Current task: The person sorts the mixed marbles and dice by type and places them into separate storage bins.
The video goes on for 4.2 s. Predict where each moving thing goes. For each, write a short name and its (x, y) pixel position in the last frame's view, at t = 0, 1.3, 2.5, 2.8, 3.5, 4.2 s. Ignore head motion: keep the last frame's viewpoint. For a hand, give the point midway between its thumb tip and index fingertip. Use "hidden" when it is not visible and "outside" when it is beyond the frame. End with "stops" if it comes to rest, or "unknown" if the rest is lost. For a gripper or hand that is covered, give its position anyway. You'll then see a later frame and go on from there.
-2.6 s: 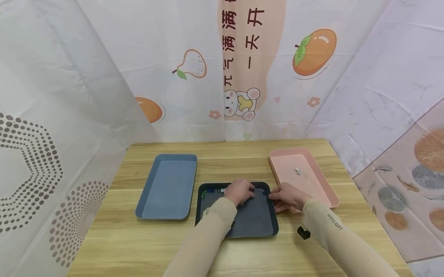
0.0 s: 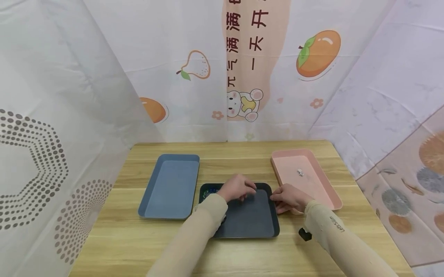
blue glass marble: (255, 190) (187, 173) (178, 175) (180, 178) (176, 180) (191, 167)
left hand: (255, 193) (189, 175) (178, 176) (179, 178) stops

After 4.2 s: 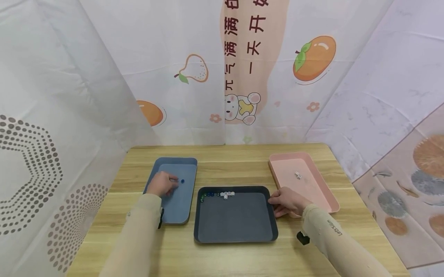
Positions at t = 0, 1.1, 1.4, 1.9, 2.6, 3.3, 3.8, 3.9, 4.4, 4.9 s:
green glass marble: (202, 200) (202, 200) (203, 199) (203, 200) (203, 200) (204, 198) (197, 188) (195, 186) (187, 180) (183, 180)
left hand: (175, 184) (201, 197) (201, 200) (202, 202) (201, 205) (202, 201) (195, 190) (192, 188) (184, 182) (180, 181)

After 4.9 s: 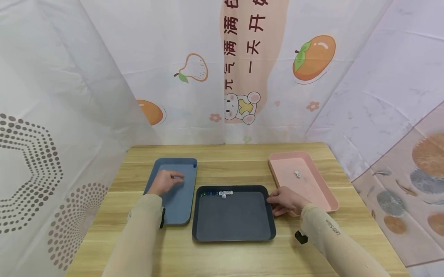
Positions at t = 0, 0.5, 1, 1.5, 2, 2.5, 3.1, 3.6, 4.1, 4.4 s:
green glass marble: (183, 179) (184, 184) (183, 184) (197, 170) stops
left hand: (180, 181) (181, 185) (180, 186) (177, 182) (189, 185) (199, 194) (202, 198) stops

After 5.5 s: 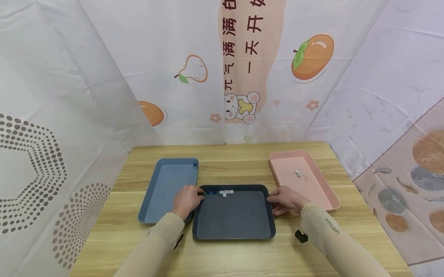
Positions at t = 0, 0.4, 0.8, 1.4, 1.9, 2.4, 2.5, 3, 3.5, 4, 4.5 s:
green glass marble: (203, 195) (203, 195) (202, 195) (202, 195) (204, 195) (201, 193) (198, 192) (190, 187) (185, 183) (180, 180) (178, 177)
left hand: (201, 198) (201, 198) (201, 199) (201, 199) (202, 198) (198, 196) (196, 195) (188, 189) (181, 185) (176, 182) (173, 179)

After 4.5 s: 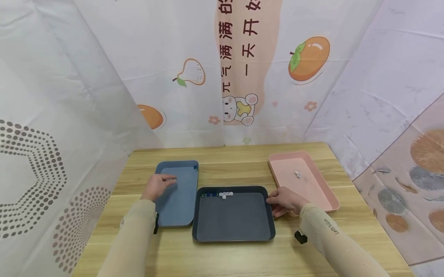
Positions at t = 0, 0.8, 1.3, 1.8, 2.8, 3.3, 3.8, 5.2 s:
green glass marble: (176, 179) (179, 181) (180, 181) (180, 183) (194, 174) stops
left hand: (173, 181) (176, 183) (178, 183) (178, 185) (174, 184) (175, 185) (188, 184) (214, 193)

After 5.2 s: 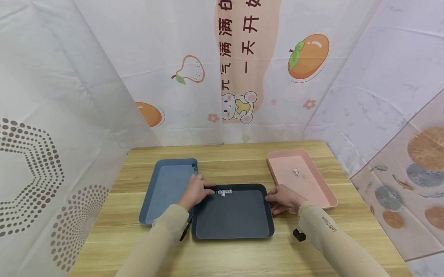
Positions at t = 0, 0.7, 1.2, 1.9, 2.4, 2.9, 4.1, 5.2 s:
green glass marble: (216, 192) (216, 192) (215, 193) (214, 192) (206, 184) (188, 178) (174, 178) (173, 181)
left hand: (213, 191) (215, 194) (213, 195) (213, 195) (203, 186) (186, 180) (170, 179) (168, 183)

